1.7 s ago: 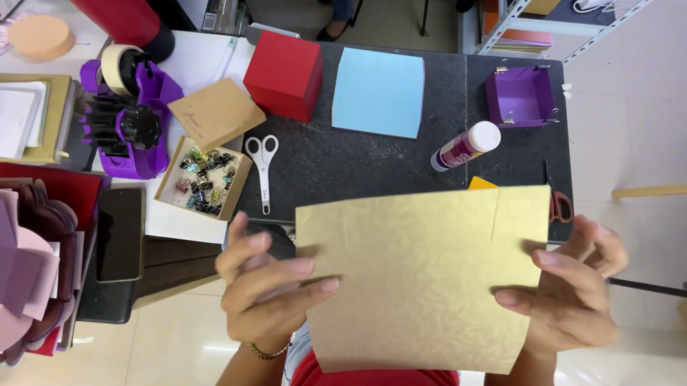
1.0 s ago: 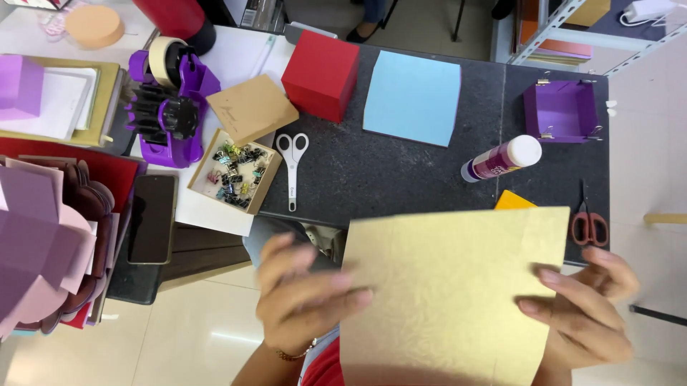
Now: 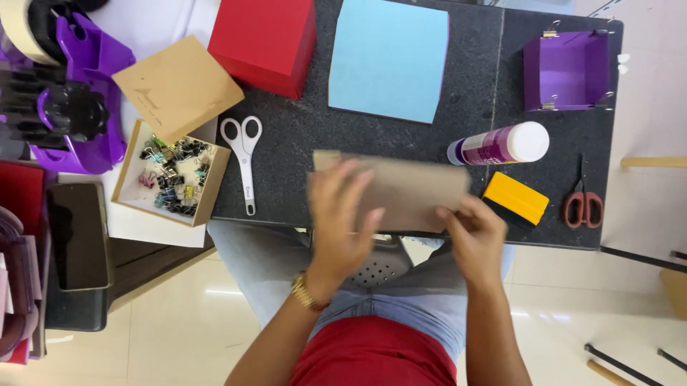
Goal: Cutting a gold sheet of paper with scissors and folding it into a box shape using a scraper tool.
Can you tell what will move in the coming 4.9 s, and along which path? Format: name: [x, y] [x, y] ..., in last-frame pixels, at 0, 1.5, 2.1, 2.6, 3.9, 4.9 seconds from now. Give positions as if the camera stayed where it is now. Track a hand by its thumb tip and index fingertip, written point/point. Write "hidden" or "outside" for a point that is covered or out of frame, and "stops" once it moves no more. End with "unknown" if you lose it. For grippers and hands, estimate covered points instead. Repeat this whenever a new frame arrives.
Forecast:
gold paper sheet: [392, 194] [373, 185] [372, 182] [372, 184] [369, 185] [365, 192]
left hand: [376, 213]/[365, 175] [408, 204]/[413, 171] [401, 199]/[405, 167] [404, 202]/[405, 164] [410, 198]/[412, 163] [405, 204]/[403, 168]
right hand: [434, 209]/[442, 200] [413, 205]/[423, 175] [380, 205]/[405, 174] [394, 232]/[413, 197] [405, 247]/[401, 243] [486, 209]/[493, 190]

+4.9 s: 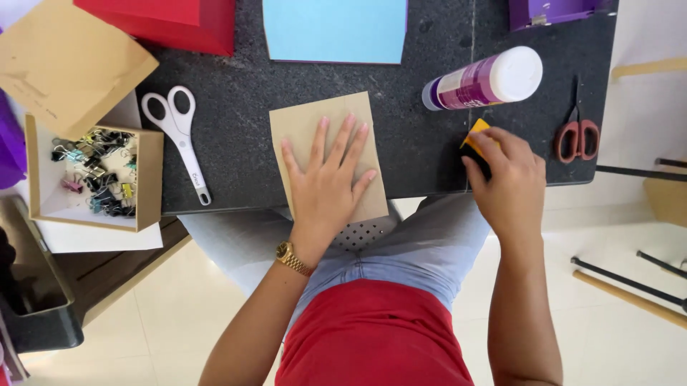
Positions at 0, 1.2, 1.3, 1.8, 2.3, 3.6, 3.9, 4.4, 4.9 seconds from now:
gold paper sheet: [328, 162] [317, 161] [318, 162] [318, 168] [320, 162] [321, 182] [322, 189] [440, 320] [494, 384]
yellow scraper with black edge: [486, 147] [390, 141] [388, 138] [400, 127] [429, 122] [469, 136] [482, 148] [475, 151] [475, 151]
left hand: [376, 170]/[368, 127] [366, 183]/[351, 124] [365, 184]/[350, 124] [372, 184]/[347, 128] [371, 184]/[357, 128] [381, 192]/[345, 133] [375, 210]/[369, 186] outside/[394, 300] outside/[403, 358]
right hand: [469, 160]/[475, 137] [364, 149]/[369, 117] [362, 142]/[369, 111] [378, 133]/[396, 91] [401, 124]/[417, 92] [451, 158]/[477, 126] [443, 190]/[471, 164] [470, 292]/[472, 233] [509, 359]/[548, 321]

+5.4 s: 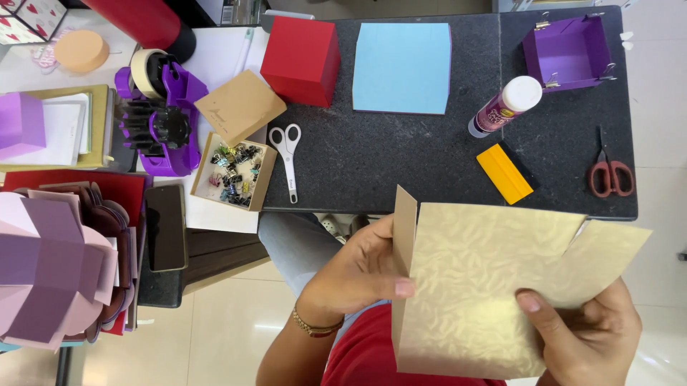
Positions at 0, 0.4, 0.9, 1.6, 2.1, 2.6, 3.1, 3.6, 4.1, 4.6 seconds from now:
gold paper sheet: [496, 287] [511, 289] [526, 260] [455, 191] [399, 191] [401, 197] [407, 193] [401, 190] stops
left hand: [413, 288]/[428, 238] [402, 344]/[437, 223] [367, 237]/[365, 197] [370, 245]/[367, 189] [400, 208]/[418, 189] [413, 206]/[419, 184] [417, 202]/[424, 179] [416, 198]/[420, 172] [418, 205]/[420, 175] [413, 210]/[410, 181]
right hand: [523, 294]/[562, 255] [536, 296]/[575, 248] [552, 281]/[598, 240] [493, 244]/[490, 243] [435, 204]/[419, 209] [434, 218]/[441, 228] [439, 204]/[446, 196] [425, 188]/[431, 171] [435, 190]/[427, 172] [422, 197]/[413, 176]

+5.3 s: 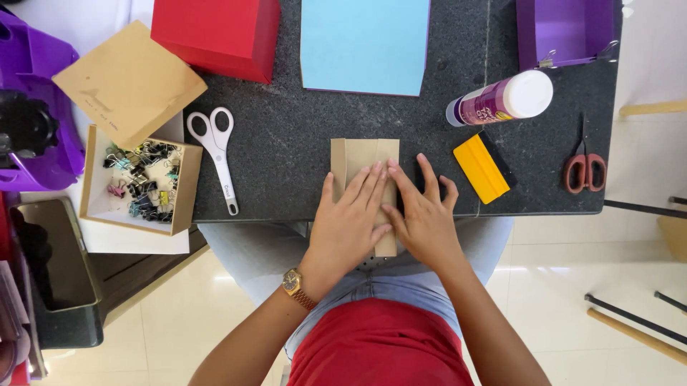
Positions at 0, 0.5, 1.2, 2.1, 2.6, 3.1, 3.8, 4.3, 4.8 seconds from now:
gold paper sheet: [364, 197] [363, 191] [360, 189] [348, 181] stops
yellow scraper with black edge: [484, 167] [484, 167] [484, 167] [484, 167] [482, 165] [441, 185] [416, 170] [420, 182] [409, 127]
left hand: [384, 226]/[385, 174] [395, 219]/[385, 167] [362, 210]/[377, 172] [393, 200]/[390, 163] [393, 200]/[389, 162] [390, 198]/[383, 160] [393, 201]/[380, 158] stops
right hand: [384, 205]/[391, 167] [405, 228]/[408, 225] [393, 225]/[386, 225] [392, 228]/[388, 228] [467, 176]/[506, 150] [435, 207]/[448, 157] [392, 180]/[399, 146] [394, 186]/[401, 157] [387, 131]/[407, 103]

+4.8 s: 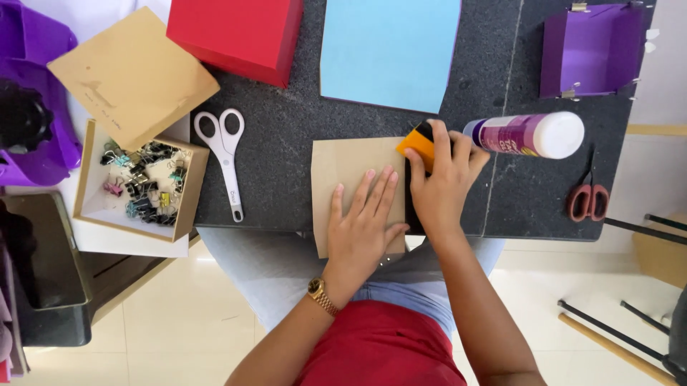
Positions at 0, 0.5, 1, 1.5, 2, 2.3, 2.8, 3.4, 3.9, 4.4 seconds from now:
gold paper sheet: [359, 197] [359, 202] [362, 200] [361, 198] [359, 216] [373, 267] [385, 274] [396, 271] [431, 336] [442, 329]
yellow scraper with black edge: [427, 147] [430, 217] [463, 218] [426, 168] [462, 223] [461, 227] [464, 239] [500, 208] stops
left hand: [408, 225]/[396, 175] [395, 216]/[399, 179] [397, 214]/[400, 177] [397, 213]/[398, 174] [376, 257]/[402, 238] [381, 299]/[411, 285] [391, 304]/[416, 291] [327, 305]/[327, 259] [314, 342]/[404, 318] [399, 360]/[401, 317]
right hand: [406, 150]/[431, 124] [410, 220]/[421, 191] [436, 224]/[464, 192] [404, 177]/[428, 147] [447, 228]/[476, 190] [435, 241]/[479, 202] [440, 251]/[487, 212] [490, 213]/[525, 190] [464, 324]/[460, 281] [482, 332]/[481, 297]

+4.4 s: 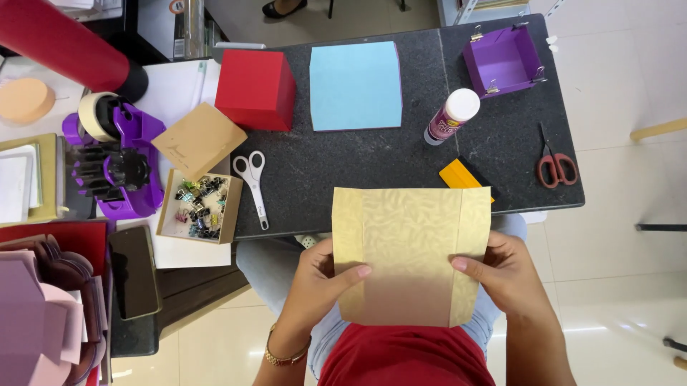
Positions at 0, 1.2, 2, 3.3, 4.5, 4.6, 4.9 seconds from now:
gold paper sheet: [410, 256] [424, 303] [385, 195] stops
left hand: [369, 268]/[369, 241] [352, 336]/[372, 339] [390, 247]/[390, 226] [404, 198]/[402, 174] [406, 206]/[399, 173] stops
right hand: [453, 263]/[448, 237] [520, 315]/[505, 302] [413, 204]/[423, 187] [400, 215]/[405, 182] [409, 194]/[406, 173] stops

